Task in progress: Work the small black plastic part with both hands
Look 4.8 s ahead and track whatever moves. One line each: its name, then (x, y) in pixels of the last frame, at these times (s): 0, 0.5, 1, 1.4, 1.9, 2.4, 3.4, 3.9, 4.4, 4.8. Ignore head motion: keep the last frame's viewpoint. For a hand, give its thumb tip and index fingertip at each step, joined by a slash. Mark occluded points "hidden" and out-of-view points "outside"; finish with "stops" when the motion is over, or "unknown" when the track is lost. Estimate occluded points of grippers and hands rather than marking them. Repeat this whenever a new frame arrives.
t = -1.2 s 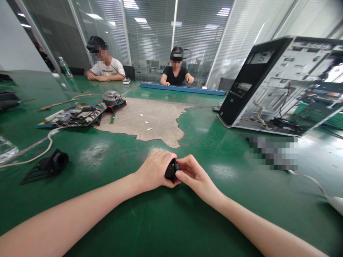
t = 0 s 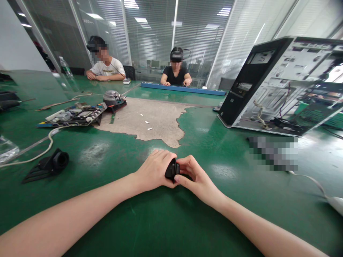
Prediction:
right hand: (176, 176)/(179, 168) (176, 178)/(179, 167) (176, 176)/(178, 166) (177, 172)/(179, 165) (178, 172)/(180, 167) (177, 176)/(178, 167) (176, 176)/(178, 164) stops

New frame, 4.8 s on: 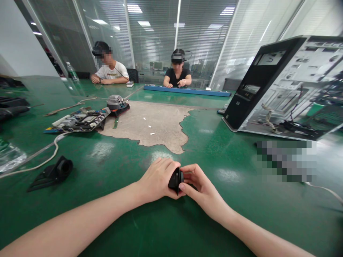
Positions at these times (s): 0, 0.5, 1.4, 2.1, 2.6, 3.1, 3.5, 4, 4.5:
right hand: (180, 184)/(181, 174) (182, 184)/(183, 175) (181, 190)/(183, 176) (180, 190)/(185, 177) (181, 189)/(183, 175) (181, 186)/(183, 174) (183, 184)/(185, 177) (182, 186)/(185, 178) (181, 191)/(185, 177)

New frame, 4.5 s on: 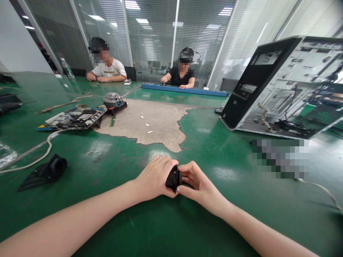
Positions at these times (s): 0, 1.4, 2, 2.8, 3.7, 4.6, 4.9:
right hand: (179, 189)/(183, 175) (180, 181)/(182, 171) (180, 181)/(182, 172) (179, 185)/(181, 172) (182, 179)/(183, 172) (179, 185)/(181, 172) (181, 179)/(182, 172)

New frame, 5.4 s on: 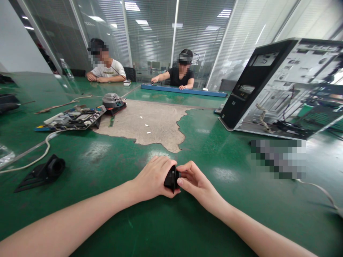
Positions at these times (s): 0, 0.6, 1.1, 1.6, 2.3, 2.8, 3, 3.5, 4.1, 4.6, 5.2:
right hand: (178, 182)/(181, 174) (179, 179)/(181, 173) (178, 187)/(182, 176) (177, 189)/(181, 174) (177, 184)/(183, 173) (172, 186)/(178, 175) (171, 189)/(178, 177) (172, 186)/(175, 174) (175, 182)/(180, 172) (178, 176)/(180, 170) (179, 181)/(183, 173)

